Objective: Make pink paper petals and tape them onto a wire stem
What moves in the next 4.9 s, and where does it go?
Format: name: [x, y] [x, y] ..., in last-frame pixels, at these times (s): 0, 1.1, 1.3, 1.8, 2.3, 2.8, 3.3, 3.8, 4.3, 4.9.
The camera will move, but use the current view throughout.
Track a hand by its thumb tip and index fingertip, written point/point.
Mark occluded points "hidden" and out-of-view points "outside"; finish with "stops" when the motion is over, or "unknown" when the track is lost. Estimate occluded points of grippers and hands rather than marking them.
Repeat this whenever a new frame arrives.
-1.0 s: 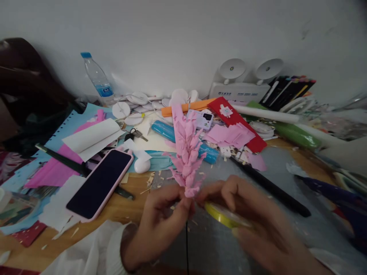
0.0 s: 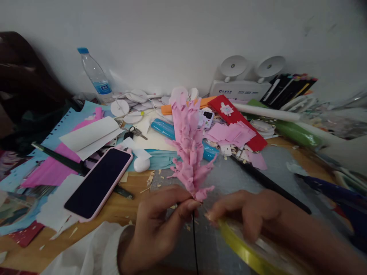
pink paper flower on wire stem: [189, 157] [192, 158] [192, 158] [195, 158] [198, 158] [201, 155] [203, 154] [204, 156] [202, 158] [200, 159]
yellow tape roll: hidden [242, 238] [244, 238] [244, 233] [245, 233] [244, 228] [240, 231] [245, 231] [245, 217] [238, 212]
left hand: [195, 201]/[199, 215] [199, 199]/[204, 229] [199, 201]/[209, 227] [197, 205]/[205, 221] [202, 196]/[209, 224] [203, 195]/[206, 209] [204, 195]/[210, 218] [203, 195]/[204, 220] [203, 202]/[209, 224] [197, 199]/[205, 217]

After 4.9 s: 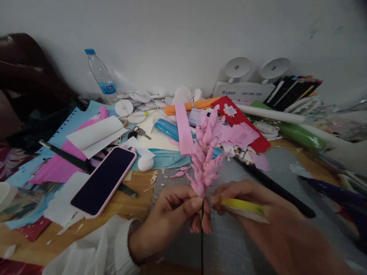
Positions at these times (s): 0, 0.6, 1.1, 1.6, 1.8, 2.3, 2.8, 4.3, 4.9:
pink paper flower on wire stem: [205, 158] [202, 158] [200, 154] [189, 144] [170, 133] [186, 141] [192, 146] [196, 151] [196, 151]
yellow tape roll: [244, 209] [249, 208] [241, 219] [167, 210] [148, 197] [156, 196] [158, 204] [166, 200] [167, 200]
twisted pink paper petal: [185, 168] [185, 168] [185, 168] hidden hidden hidden hidden [208, 180] [206, 180]
left hand: [202, 197]/[210, 215] [204, 202]/[206, 211] [203, 189]/[202, 204] [190, 181]/[190, 189] [176, 171]/[175, 176] [185, 186]/[191, 195] [193, 197]/[201, 202] [200, 190]/[199, 206] [201, 190]/[203, 212]
right hand: [255, 212]/[226, 203] [261, 211]/[230, 200] [226, 222]/[214, 202] [235, 207]/[223, 190] [224, 175]/[215, 173] [187, 172]/[184, 172] unknown

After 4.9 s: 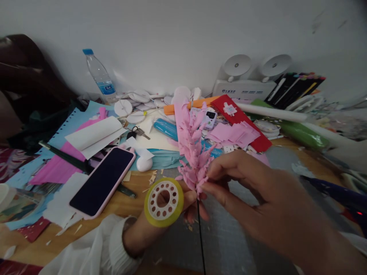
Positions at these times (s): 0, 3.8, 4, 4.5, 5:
pink paper flower on wire stem: [194, 151] [223, 155] [227, 154] [228, 155] [226, 157]
yellow tape roll: [164, 202] outside outside hidden [316, 269]
left hand: [199, 191]/[201, 213] [240, 233]/[244, 268] [251, 252]/outside [248, 246]/outside [240, 235]/outside

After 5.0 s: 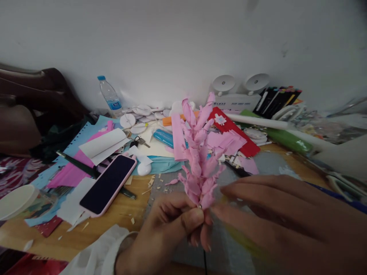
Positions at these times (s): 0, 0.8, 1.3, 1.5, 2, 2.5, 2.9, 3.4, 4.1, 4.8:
pink paper flower on wire stem: [198, 157] [200, 160] [187, 146] [196, 152] [199, 160] [200, 160] [199, 161] [198, 160] [198, 161] [203, 155]
yellow tape roll: [244, 224] [245, 227] [215, 187] [208, 185] hidden hidden hidden [215, 191] [213, 187] hidden
left hand: [203, 208]/[213, 237] [207, 215]/[214, 229] [200, 180]/[199, 199] [202, 180]/[200, 195] [202, 189]/[202, 207] [203, 192]/[205, 207] [202, 192]/[205, 208] [201, 193]/[201, 205] [200, 190]/[205, 210] [203, 181]/[204, 202]

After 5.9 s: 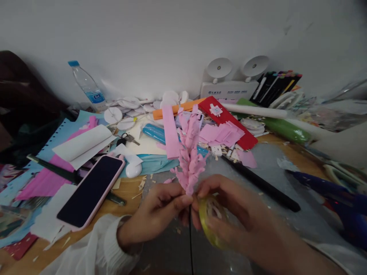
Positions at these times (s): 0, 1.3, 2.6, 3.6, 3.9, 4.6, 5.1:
pink paper flower on wire stem: [189, 154] [184, 156] [184, 156] [135, 132] [149, 140] [182, 153] [193, 157]
yellow tape roll: [213, 222] [215, 225] [215, 227] [115, 204] [121, 201] [148, 218] [158, 218]
twisted pink paper petal: [168, 181] [168, 181] [168, 181] [168, 181] [174, 184] [201, 198] [197, 196]
left hand: [196, 198]/[198, 219] [188, 190]/[192, 200] [187, 192]/[191, 205] [147, 172]/[143, 181] [144, 183]/[151, 181] [169, 195]/[184, 206] [185, 191]/[183, 213]
right hand: [204, 217]/[203, 204] [197, 193]/[197, 199] [197, 199]/[186, 201] [209, 187]/[199, 187] [173, 187]/[167, 185] [206, 199]/[203, 195] [198, 197]/[196, 194]

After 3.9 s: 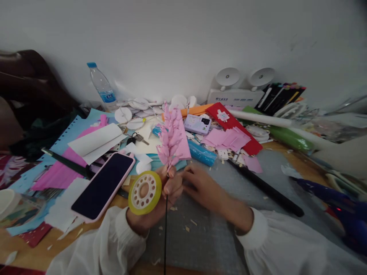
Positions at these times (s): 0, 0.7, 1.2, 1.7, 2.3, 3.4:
pink paper flower on wire stem: [169, 139] [198, 153] [206, 157] [209, 160] stops
yellow tape roll: [144, 192] [169, 209] [174, 212] [177, 214] [178, 216] [184, 215]
twisted pink paper petal: [187, 182] [219, 192] [213, 191] [214, 190] [214, 187] [213, 182]
left hand: [165, 177]/[170, 176] [190, 188]/[198, 202] [199, 188]/[196, 208] [201, 191]/[204, 209] [202, 191]/[207, 207] [206, 191]/[211, 204]
right hand: [183, 185]/[177, 184] [221, 195]/[220, 191] [212, 194]/[211, 191] [215, 191]/[216, 186] [217, 187]/[217, 183] [216, 184]/[216, 178]

